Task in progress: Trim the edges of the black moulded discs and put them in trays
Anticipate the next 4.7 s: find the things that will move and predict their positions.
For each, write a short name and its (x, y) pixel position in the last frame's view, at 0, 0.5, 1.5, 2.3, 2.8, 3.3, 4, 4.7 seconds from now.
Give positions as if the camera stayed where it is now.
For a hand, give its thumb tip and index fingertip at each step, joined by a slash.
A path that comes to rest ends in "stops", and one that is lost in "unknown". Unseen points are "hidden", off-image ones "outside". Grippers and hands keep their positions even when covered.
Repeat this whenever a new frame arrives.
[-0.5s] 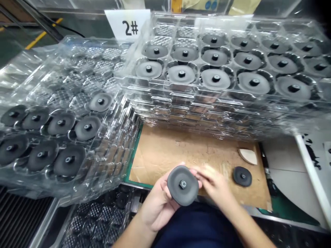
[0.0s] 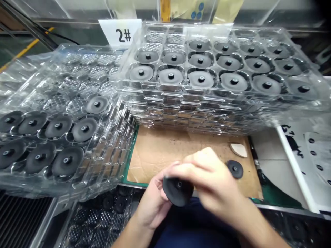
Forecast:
black moulded disc: (178, 187) (183, 185) (191, 182) (202, 195) (208, 204) (205, 197) (193, 173) (203, 185)
cream wedge-shaped sponge: (178, 167) (186, 205) (196, 172) (210, 183) (219, 191) (223, 183) (229, 173) (214, 181)
right hand: (184, 180)/(165, 182) (205, 192)/(186, 195) (211, 180)/(194, 174) (202, 174)/(195, 171) (223, 191)/(202, 192) (226, 194)/(202, 193) (226, 175)/(217, 165) (225, 188)/(211, 184)

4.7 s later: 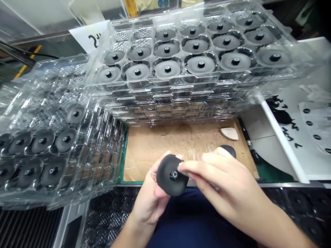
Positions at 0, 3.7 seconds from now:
black moulded disc: (173, 175) (181, 173)
cream wedge-shaped sponge: (184, 170) (184, 183)
left hand: (165, 187)/(169, 155) (179, 187)/(175, 153)
right hand: (194, 174)/(181, 173) (199, 193)/(180, 185)

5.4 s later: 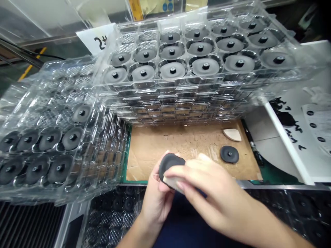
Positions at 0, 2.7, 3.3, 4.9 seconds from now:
black moulded disc: (171, 167) (140, 174) (172, 189) outside
cream wedge-shaped sponge: (175, 183) (190, 153) stops
left hand: (175, 179)/(174, 153) (162, 186)/(134, 148) (180, 208)/(172, 150) (239, 220)/(230, 193)
right hand: (170, 177)/(157, 174) (182, 191)/(176, 182) (183, 196)/(185, 185) outside

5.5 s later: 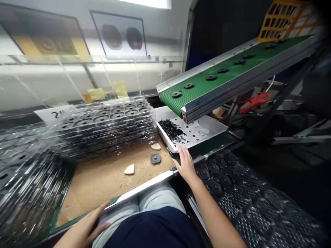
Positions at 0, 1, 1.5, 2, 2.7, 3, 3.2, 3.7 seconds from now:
cream wedge-shaped sponge: (130, 169) (130, 169) (130, 169) (130, 169) (118, 156) (107, 152) (103, 160) (105, 160)
black moulded disc: (177, 94) (171, 93) (171, 93) (111, 178) (94, 165) (96, 160) (96, 161) (100, 157)
right hand: (175, 156)/(177, 149) (165, 97)/(164, 95) (162, 103)/(164, 92) (106, 189)/(107, 168) (117, 161)/(113, 156) (105, 160)/(99, 158) (106, 160)/(100, 158) (109, 160)/(104, 157)

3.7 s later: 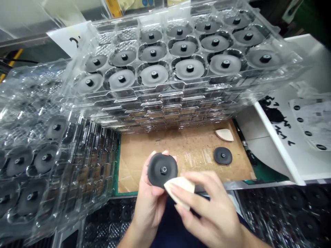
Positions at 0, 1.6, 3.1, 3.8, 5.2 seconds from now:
cream wedge-shaped sponge: (180, 190) (208, 162) (187, 154) (196, 157) hidden
black moulded disc: (163, 170) (183, 170) (184, 188) (175, 178) (173, 189)
left hand: (163, 182)/(156, 154) (176, 175)/(178, 154) (179, 194)/(182, 161) (166, 187)/(174, 158) (160, 195)/(175, 168)
right hand: (185, 187)/(174, 177) (206, 167)/(198, 158) (195, 159)/(180, 153) (196, 157)/(191, 151) (190, 170)/(184, 167)

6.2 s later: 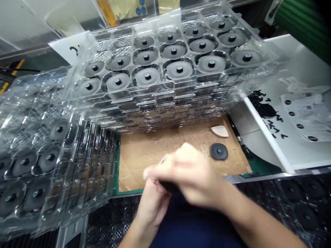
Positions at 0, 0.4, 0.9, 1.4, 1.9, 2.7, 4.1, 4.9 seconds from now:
cream wedge-shaped sponge: (177, 166) (179, 167) (154, 157) (203, 172) (199, 162) (173, 173) (150, 163) (141, 198)
black moulded disc: (163, 171) (157, 163) (165, 172) (168, 166) (172, 168) (178, 183) hidden (142, 178)
right hand: (170, 168)/(155, 171) (181, 163)/(175, 162) (160, 167)/(149, 162) (203, 168)/(196, 163) (196, 165)/(187, 155) (192, 165)/(175, 167) (172, 162)/(156, 163) (137, 189)/(125, 187)

